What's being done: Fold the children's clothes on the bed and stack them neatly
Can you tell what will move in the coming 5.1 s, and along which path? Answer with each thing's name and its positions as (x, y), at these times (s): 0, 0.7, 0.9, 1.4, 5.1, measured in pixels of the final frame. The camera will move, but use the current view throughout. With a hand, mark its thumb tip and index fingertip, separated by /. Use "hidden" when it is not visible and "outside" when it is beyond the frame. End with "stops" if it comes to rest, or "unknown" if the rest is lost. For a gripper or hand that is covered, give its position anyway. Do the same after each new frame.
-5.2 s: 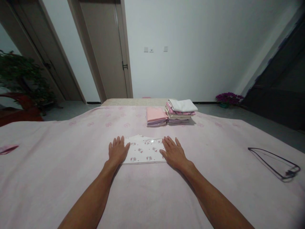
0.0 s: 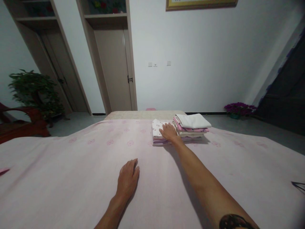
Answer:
right hand: (161, 130)/(162, 127) (179, 161)/(181, 151) (182, 176)/(183, 164) (183, 176)/(183, 166) unknown

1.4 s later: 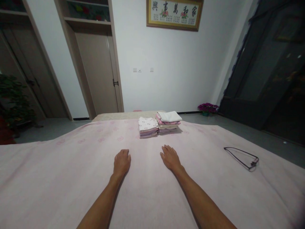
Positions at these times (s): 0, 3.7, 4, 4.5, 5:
white printed children's pants: (148, 123) hidden (143, 135) (141, 140) (136, 144)
salmon pink children's pants: (149, 131) hidden (137, 146) (144, 153) (144, 153)
purple children's pants: (149, 134) hidden (138, 150) (144, 154) (144, 154)
left hand: (128, 155)/(129, 151) (129, 154)/(131, 150) (119, 148)/(120, 143) (138, 154)/(139, 150) (117, 151)/(116, 149)

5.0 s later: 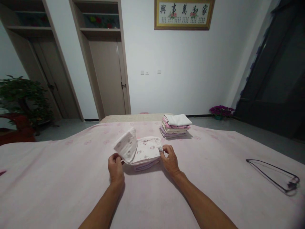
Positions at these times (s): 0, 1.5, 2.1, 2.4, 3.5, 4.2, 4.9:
white printed children's pants: (140, 149) (141, 148) (97, 152) (84, 165) (101, 162) stops
salmon pink children's pants: (146, 165) (146, 165) (146, 165) (145, 149) (139, 151) (135, 155) (58, 212)
purple children's pants: (146, 168) (146, 168) (146, 168) (146, 168) (146, 168) (146, 168) (144, 153)
left hand: (119, 156)/(118, 154) (113, 144)/(115, 139) (79, 135)/(87, 133) (89, 154)/(81, 155) (140, 160)/(142, 159) (119, 144)/(118, 148) unknown
right hand: (163, 152)/(162, 151) (161, 142)/(161, 142) (158, 146)/(159, 144) (155, 155)/(156, 148) (156, 154)/(153, 154) (160, 144)/(159, 146) (154, 155)/(155, 156)

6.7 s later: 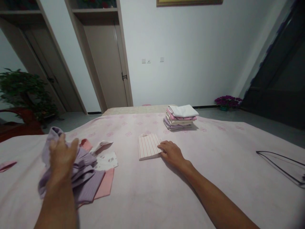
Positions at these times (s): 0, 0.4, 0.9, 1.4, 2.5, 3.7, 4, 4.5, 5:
purple children's pants: (76, 170) (47, 182) stops
striped white children's pants: (150, 146) (153, 145) (145, 145) (152, 152) hidden (66, 145) stops
white and pink shirt: (183, 111) (183, 111) (183, 111) (183, 111) (183, 111) (183, 111) (187, 110) (174, 119) (164, 171)
left hand: (88, 136)/(84, 134) (146, 151)/(144, 140) (141, 144)/(143, 146) (129, 142)/(132, 143) unknown
right hand: (163, 153)/(158, 148) (160, 145)/(154, 142) (154, 154)/(153, 157) (164, 140)/(165, 148) (176, 138)/(172, 138) (180, 127)/(177, 121) (180, 117)/(179, 112) (181, 105)/(177, 106) (178, 134)/(176, 135)

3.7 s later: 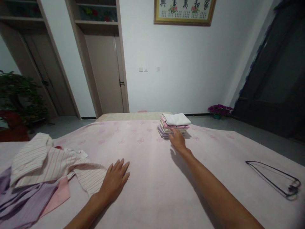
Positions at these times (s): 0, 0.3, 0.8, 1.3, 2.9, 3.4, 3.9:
white and pink shirt: (177, 120) (178, 118) (165, 128) (153, 183) (78, 167) (88, 170) (96, 172)
pink printed shirt with cream sleeves: (177, 127) (177, 127) (177, 127) (177, 127) (173, 122) (171, 119) hidden
left hand: (127, 174)/(129, 164) (126, 172)/(128, 163) (126, 171)/(128, 163) (120, 167)/(124, 163) (86, 162)/(84, 154) unknown
right hand: (172, 135)/(170, 130) (172, 125)/(171, 120) (172, 114)/(169, 115) (169, 143)/(168, 144) (173, 129)/(174, 123) (175, 120)/(174, 120) unknown

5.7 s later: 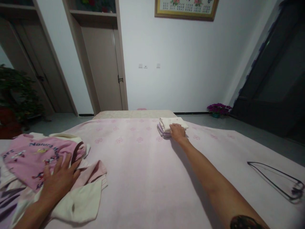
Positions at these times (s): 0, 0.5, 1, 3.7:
pink printed shirt with cream sleeves: (48, 162) (20, 171) stops
cream shirt with purple collar: (173, 123) (167, 128) (163, 182) (31, 150)
cream patterned shirt with purple collar: (166, 130) (166, 130) (166, 130) (145, 190)
left hand: (78, 169)/(82, 161) (76, 168)/(78, 159) (82, 167)/(85, 160) (79, 155)/(77, 148)
right hand: (172, 130)/(169, 127) (177, 117)/(174, 119) (173, 154)/(171, 151) (169, 163)/(166, 153)

